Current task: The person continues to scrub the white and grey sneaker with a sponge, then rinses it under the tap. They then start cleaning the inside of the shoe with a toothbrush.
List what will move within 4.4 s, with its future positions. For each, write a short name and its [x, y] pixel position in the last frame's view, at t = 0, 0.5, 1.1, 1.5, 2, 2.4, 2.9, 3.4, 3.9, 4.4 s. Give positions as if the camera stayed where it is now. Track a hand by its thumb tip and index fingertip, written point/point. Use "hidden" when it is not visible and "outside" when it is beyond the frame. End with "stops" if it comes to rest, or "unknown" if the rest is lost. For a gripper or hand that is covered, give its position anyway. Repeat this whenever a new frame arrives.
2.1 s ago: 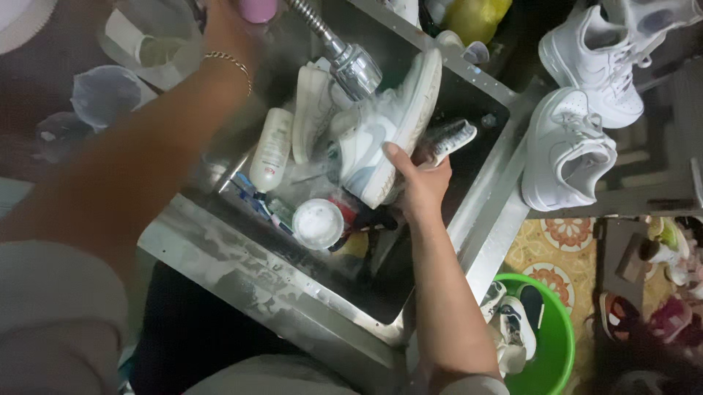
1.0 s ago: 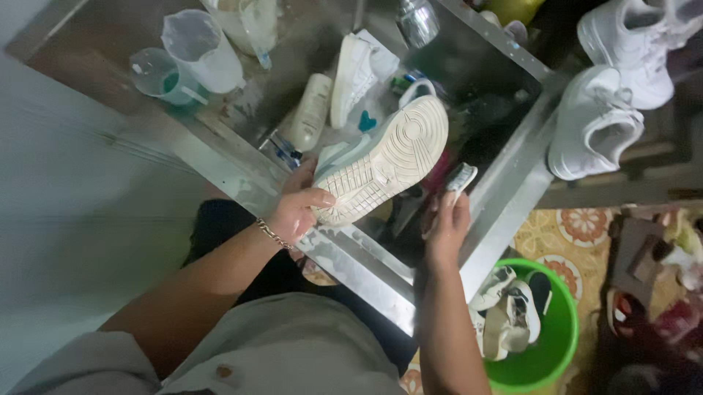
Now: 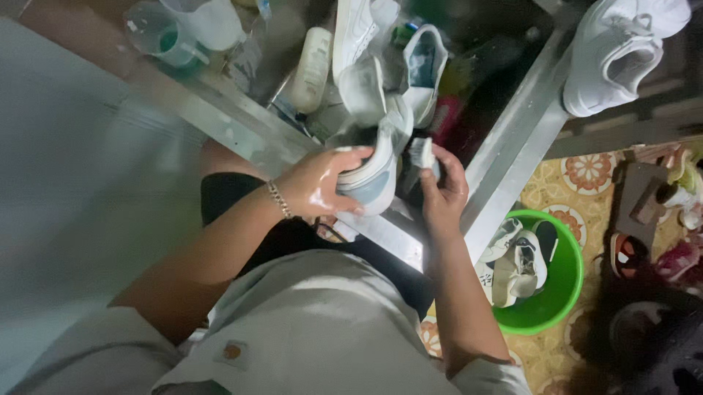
white and grey sneaker: [371, 148] [386, 153] [384, 152] [387, 145] [310, 124] [311, 129] [302, 129] [301, 120] [321, 122] [339, 131]
white scrub brush: [423, 155] [402, 165] [402, 163] [388, 177] [388, 171] [379, 166] [379, 166] hidden hidden hidden
red scrub brush: hidden hidden hidden hidden hidden hidden [373, 128] [383, 142] [398, 162] [391, 174]
left hand: [363, 212]/[370, 151] [385, 214]/[382, 158] [375, 209]/[372, 163] [386, 213]/[379, 170] [317, 204]/[321, 167] [303, 202]/[311, 171] [316, 210]/[308, 195] [318, 197]/[314, 177] [345, 193]/[347, 183] [368, 193]/[369, 186]
right hand: [422, 167]/[434, 152] [400, 168]/[413, 158] [395, 168]/[408, 161] [382, 180]/[391, 180] [404, 165]/[408, 169] [405, 149]/[414, 150] [375, 132]/[384, 118] [347, 145]/[356, 143] [409, 137]/[402, 142] [408, 149]/[411, 166]

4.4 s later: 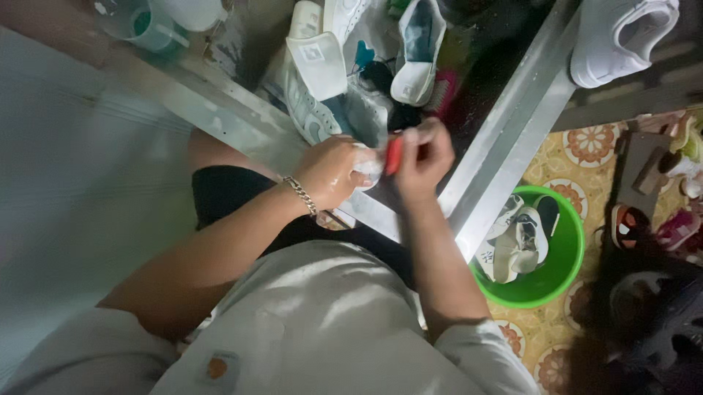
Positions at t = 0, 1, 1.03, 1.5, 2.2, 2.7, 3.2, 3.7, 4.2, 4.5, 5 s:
white and grey sneaker: [335, 112] [330, 103] [330, 102] [329, 101] [326, 126] [341, 151] [359, 149] [354, 158] [360, 165] [355, 168] [342, 155]
red scrub brush: [392, 156] [364, 174] [376, 163] [360, 173] [411, 136] [419, 133] [380, 186] [404, 173] [436, 169] [461, 153] [424, 143]
left hand: [369, 177]/[370, 169] [366, 169]/[365, 164] [367, 171]/[367, 165] [359, 174]/[359, 171] [381, 195]/[379, 189] [347, 196]/[349, 170] [380, 188]/[376, 182] [394, 192]/[382, 182] [402, 191]/[395, 186] [385, 199]/[380, 198] [343, 199]/[304, 134]
right hand: [410, 129]/[413, 146] [370, 147]/[384, 163] [386, 138]/[396, 155] [372, 149]/[385, 164] [375, 148]/[389, 140] [386, 141]/[401, 117] [395, 164]/[405, 179] [425, 147]/[428, 169] [463, 152]/[462, 172] [477, 135]/[484, 154] [377, 159]/[389, 146]

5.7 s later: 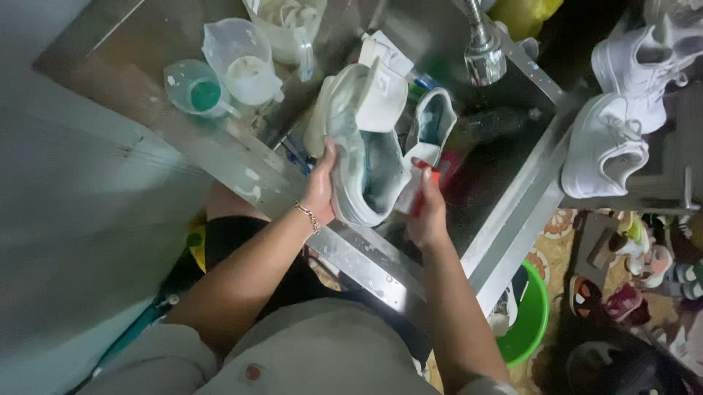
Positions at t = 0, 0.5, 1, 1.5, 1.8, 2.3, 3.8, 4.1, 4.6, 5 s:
white and grey sneaker: [366, 145] [369, 145] [392, 147] [407, 154] [408, 156] [387, 159] [362, 241] [380, 248] [383, 252] [390, 255]
red scrub brush: [426, 176] [420, 183] [414, 192] [425, 180] [424, 189] [440, 197] [466, 196] [443, 188] [439, 200] [434, 203]
left hand: [333, 135]/[354, 134] [320, 130]/[347, 128] [365, 129]/[369, 125] [387, 138]/[392, 134] [387, 142]/[393, 136] [367, 133]/[382, 139] [405, 180]/[390, 170] [420, 198]/[412, 202] [409, 202]/[400, 204] [414, 203]/[403, 209]
right hand: [426, 166]/[413, 156] [369, 134]/[375, 124] [407, 211]/[412, 188] [426, 197]/[421, 186] [424, 205]/[415, 192] [432, 201]/[446, 192] [456, 203]/[487, 180] [472, 178]/[458, 191] [470, 180]/[457, 195] [467, 182]/[456, 195]

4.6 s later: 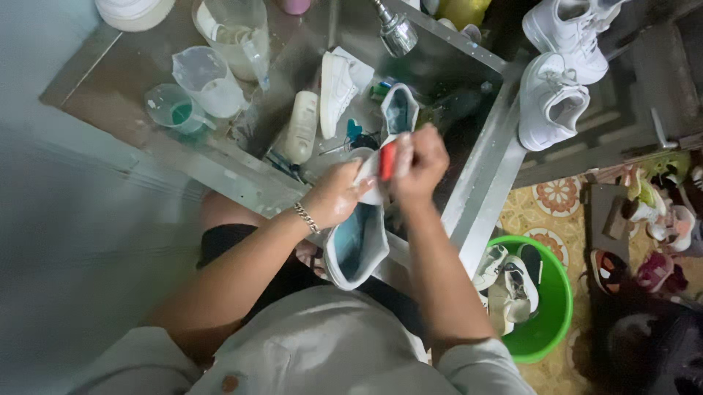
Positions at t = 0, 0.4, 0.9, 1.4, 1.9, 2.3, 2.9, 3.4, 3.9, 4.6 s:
white and grey sneaker: [356, 225] [362, 226] [363, 228] [362, 234] [366, 238] [362, 218] [363, 224] [362, 217] [350, 210] [353, 204]
red scrub brush: [387, 161] [380, 162] [394, 160] [352, 197] [372, 177] [437, 154] [365, 174] [369, 176] [393, 203] [401, 208]
left hand: [370, 175]/[364, 180] [374, 174]/[367, 183] [370, 185]/[361, 193] [366, 190]/[373, 194] [385, 188]/[382, 198] [342, 172]/[342, 174] [348, 147]/[371, 145] [337, 153]/[357, 149] [357, 146]/[345, 152] [338, 113]/[344, 118]
right hand: [407, 136]/[402, 154] [401, 136]/[399, 153] [418, 136]/[411, 153] [378, 176]/[371, 193] [392, 154]/[387, 170] [468, 136]/[454, 154] [384, 151]/[390, 166] [392, 151]/[394, 169] [362, 232]/[371, 203] [380, 229]/[381, 210]

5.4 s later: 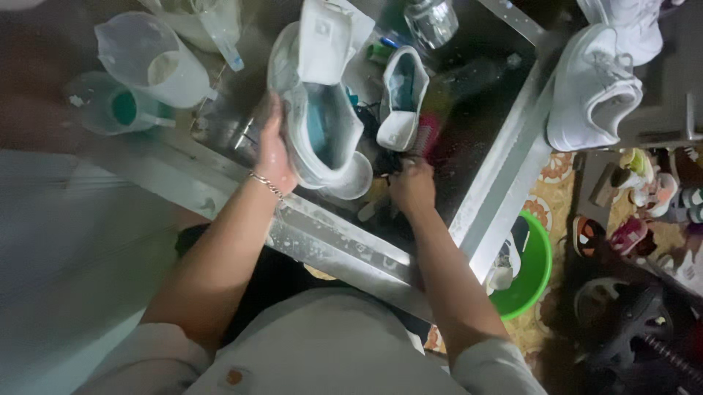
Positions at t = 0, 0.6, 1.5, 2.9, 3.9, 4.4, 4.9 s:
white and grey sneaker: [315, 104] [330, 101] [347, 87] [365, 134] [374, 123] [371, 108] [363, 167]
black sponge brush: [368, 123] [364, 149] [358, 183] [358, 189] [369, 173] [375, 165] [370, 196]
left hand: [280, 91]/[306, 89] [281, 89]/[316, 94] [299, 103]/[311, 88] [330, 116]/[345, 119] [358, 115]/[364, 131] [350, 104]/[362, 91] [354, 140]/[368, 143]
right hand: [391, 175]/[403, 163] [378, 149]/[388, 117] [371, 181]/[370, 184] [372, 208]/[376, 197] [377, 142]/[385, 128] [368, 179]/[364, 178] [404, 211]/[402, 205]

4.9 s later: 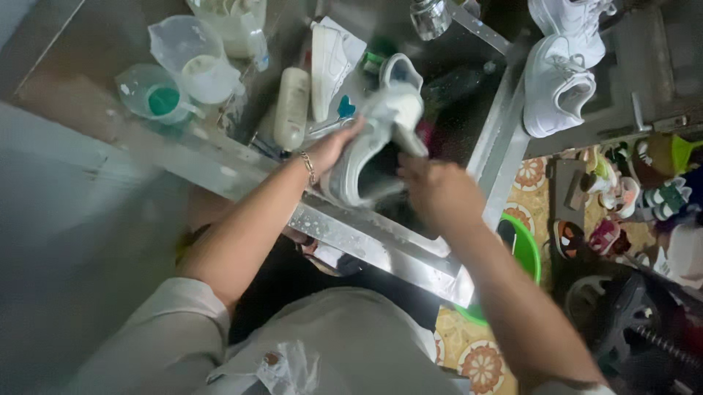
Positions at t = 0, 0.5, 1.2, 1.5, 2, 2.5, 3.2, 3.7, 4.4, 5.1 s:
white and grey sneaker: [373, 148] [345, 246] [337, 234] [331, 234] [345, 244] [331, 236] [331, 232] [344, 242] [340, 239] [336, 237]
black sponge brush: [381, 173] [354, 239] [331, 233] [326, 233] [350, 242] [324, 233] [321, 234] [348, 237] [344, 236] [336, 233]
left hand: [368, 119]/[375, 131] [312, 202]/[332, 179] [308, 257]/[322, 196] [318, 263]/[319, 188] [316, 267]/[324, 199] [314, 263]/[320, 196] [308, 272]/[318, 195] [308, 271]/[320, 200] [312, 267]/[318, 194] [311, 269]/[320, 203]
right hand: [414, 178]/[411, 177] [405, 250]/[392, 251] [363, 250]/[360, 249] [354, 239]/[348, 238] [399, 262]/[388, 255] [353, 258]/[351, 239] [350, 250]/[362, 254] [386, 247]/[382, 242] [383, 247]/[379, 243] [369, 249]/[376, 248]

